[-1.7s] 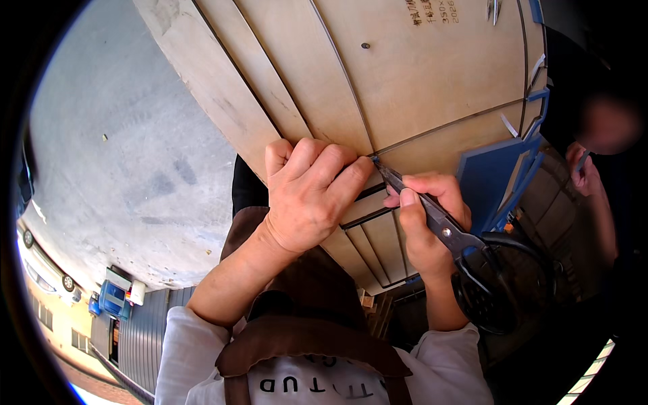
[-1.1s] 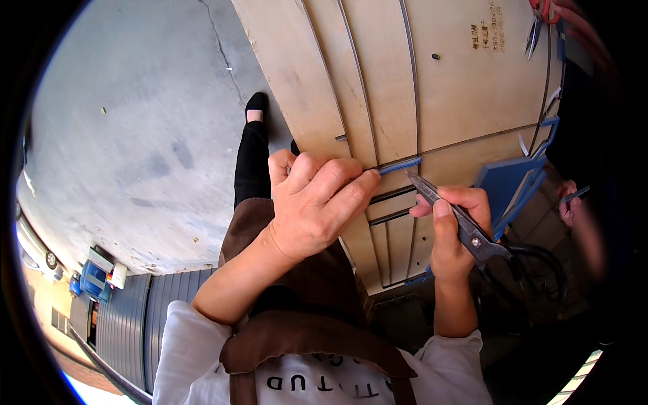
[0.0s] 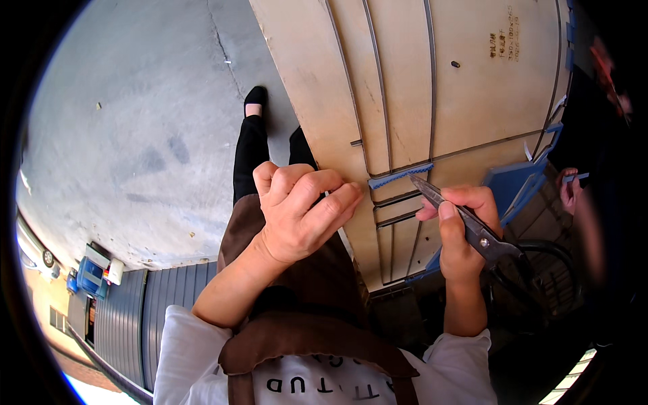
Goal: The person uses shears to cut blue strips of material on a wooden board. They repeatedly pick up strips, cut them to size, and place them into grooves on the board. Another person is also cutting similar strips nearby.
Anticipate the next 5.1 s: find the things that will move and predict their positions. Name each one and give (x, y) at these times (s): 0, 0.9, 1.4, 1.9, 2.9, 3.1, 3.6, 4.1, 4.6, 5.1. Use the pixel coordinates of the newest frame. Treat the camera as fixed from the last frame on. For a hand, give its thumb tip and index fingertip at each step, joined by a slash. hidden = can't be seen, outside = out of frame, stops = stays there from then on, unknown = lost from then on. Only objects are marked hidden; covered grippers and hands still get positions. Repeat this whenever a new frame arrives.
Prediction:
large black shears: (490, 248) (458, 252) (466, 259) (478, 262) (475, 255) (466, 258) (473, 256) (464, 255) (436, 254) (389, 306)
short blue rubber strip: (401, 175) (399, 174) (403, 175) (420, 168) (419, 167) (420, 167) (420, 166) (419, 164) (405, 173) (405, 173)
left hand: (347, 193)/(353, 190) (355, 195)/(363, 189) (357, 195)/(367, 189) (392, 190)/(409, 175) (394, 190)/(408, 174) (396, 190)/(407, 170) (394, 187)/(415, 170) (395, 188)/(415, 167) (341, 228)/(339, 214) (388, 310)/(393, 306)
right hand: (441, 206)/(446, 195) (409, 207)/(410, 199) (416, 214)/(425, 200) (439, 211)/(450, 197) (432, 207)/(445, 192) (427, 204)/(440, 190) (442, 206)/(448, 195) (434, 199)/(445, 189) (412, 207)/(422, 199) (407, 281)/(425, 269)

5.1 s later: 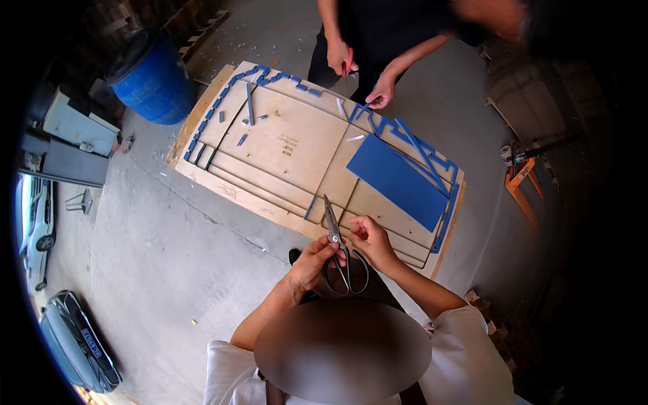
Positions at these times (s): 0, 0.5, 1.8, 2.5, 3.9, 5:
large black shears: (337, 243) (410, 230) (456, 188) (442, 201) (475, 264) (495, 257)
long blue rubber strip: (413, 164) (413, 164) (434, 190) (427, 204) (467, 260) (413, 252)
long blue rubber strip: (422, 156) (422, 156) (422, 156) (441, 173) (484, 235) (461, 244)
left hand: (336, 244)/(343, 243) (408, 231)/(411, 235) (430, 188)/(435, 183) (421, 204)/(419, 200) (465, 266)/(459, 263) (412, 226)/(416, 237)
right hand: (350, 234)/(350, 223) (410, 253)/(396, 249) (447, 191)/(449, 193) (436, 198)/(439, 200) (466, 268)/(463, 265) (490, 252)/(487, 260)

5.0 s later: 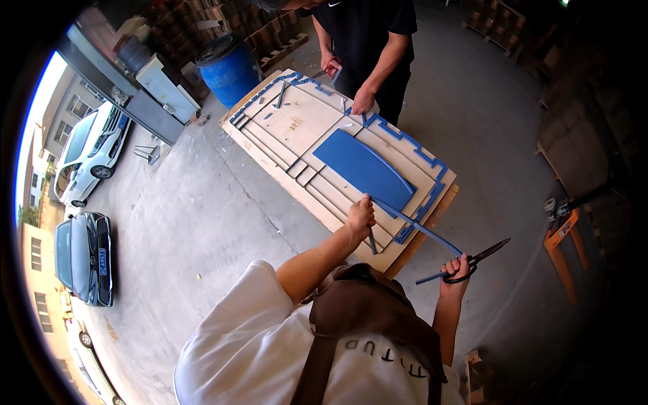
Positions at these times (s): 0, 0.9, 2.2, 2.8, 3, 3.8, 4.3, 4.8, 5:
large black shears: (470, 262) (416, 198) (340, 221) (340, 190) (358, 155) (371, 134) (375, 132) (353, 210) (348, 229)
long blue rubber strip: (369, 225) (295, 211) (272, 204) (192, 109) (217, 95) (213, 171) (201, 168) (184, 179) (176, 168)
long blue rubber strip: (425, 232) (392, 176) (373, 184) stops
left hand: (371, 196)/(373, 208) (289, 221)/(298, 227) (289, 205)/(295, 209) (134, 127)/(124, 138) (151, 107)/(145, 115) (190, 164)/(199, 160) (177, 159)/(184, 161) (170, 176)/(182, 173) (168, 170)/(182, 165)
right hand: (464, 253)/(458, 263) (407, 206)/(414, 205) (323, 226)/(331, 227) (332, 189)/(332, 205) (346, 154)/(357, 171) (362, 137)/(379, 143) (363, 135)/(383, 138) (346, 205)/(351, 220) (340, 224)/(345, 240)

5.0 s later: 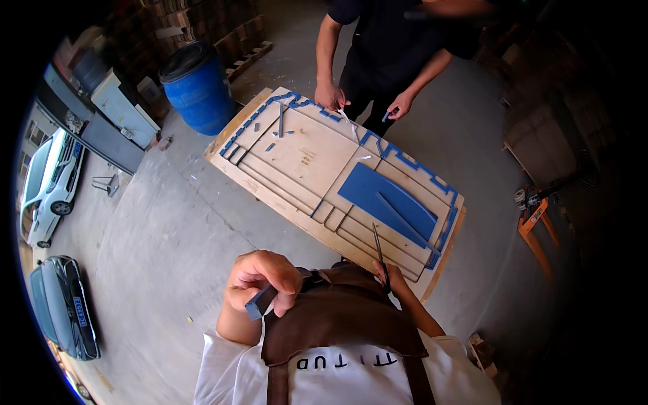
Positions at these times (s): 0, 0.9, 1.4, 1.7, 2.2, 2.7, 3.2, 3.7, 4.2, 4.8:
large black shears: (383, 265) (342, 204) (319, 143) (315, 144) (303, 163) (343, 251) (345, 255) (382, 266) (424, 269) (441, 253)
long blue rubber strip: (271, 294) (254, 308) (235, 294) (243, 284) (240, 270) (269, 255) (283, 271) (493, 308) (529, 276) (383, 283)
left hand: (254, 299)/(282, 289) (239, 319)/(259, 308) (203, 287)/(208, 277) (210, 275)/(216, 268) (218, 258)/(225, 255) (265, 244)/(272, 243) (276, 264)/(283, 262) (495, 376)/(490, 383) (553, 318)/(559, 310) (374, 261)/(374, 256)
right hand: (376, 263)/(381, 276) (336, 201)/(345, 215) (311, 136)/(315, 151) (311, 133)/(311, 148) (295, 162)/(306, 178) (339, 264)/(356, 262) (341, 273)/(358, 268) (380, 282)/(393, 278) (417, 277)/(425, 280) (439, 247)/(433, 263)

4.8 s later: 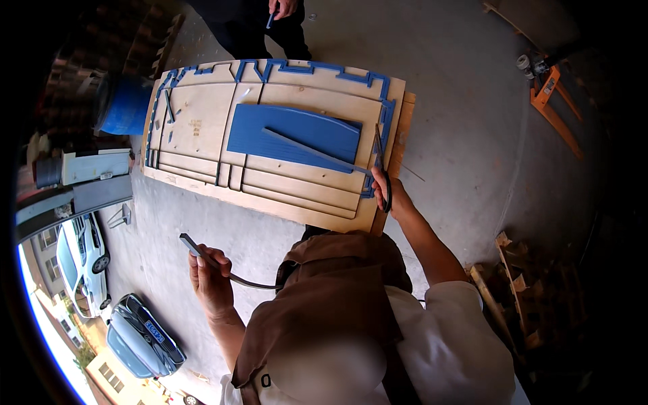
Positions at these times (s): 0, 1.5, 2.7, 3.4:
large black shears: (383, 172) (387, 210) (376, 201) (366, 223)
long blue rubber strip: (225, 273) (202, 283) (218, 246) (201, 155)
left hand: (198, 258)/(206, 248) (166, 274)/(172, 262) (211, 221)/(219, 221) (222, 127)/(219, 116)
right hand: (373, 167)/(376, 187) (375, 207)/(384, 223) (364, 209)/(381, 219) (354, 231)/(363, 243)

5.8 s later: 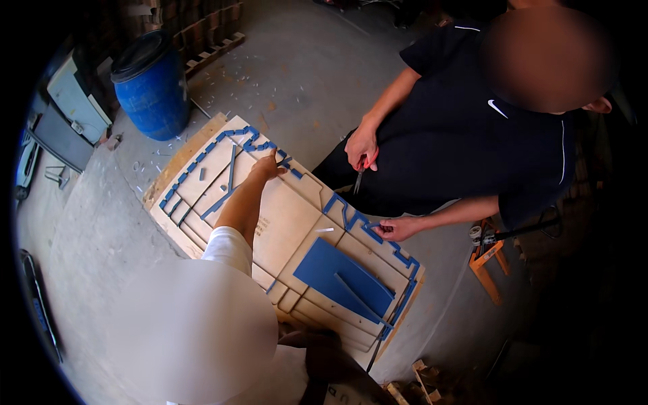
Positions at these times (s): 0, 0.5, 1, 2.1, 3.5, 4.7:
large black shears: hidden hidden (372, 348) (366, 343) (309, 278) (285, 268)
long blue rubber strip: (246, 185) (240, 187) (265, 242) (257, 332) (263, 320) (264, 321)
left hand: (285, 173)/(273, 147) (275, 167)/(255, 148) (301, 224)/(298, 224) (272, 304)/(268, 301) (277, 299)/(275, 295) (278, 298)/(276, 294)

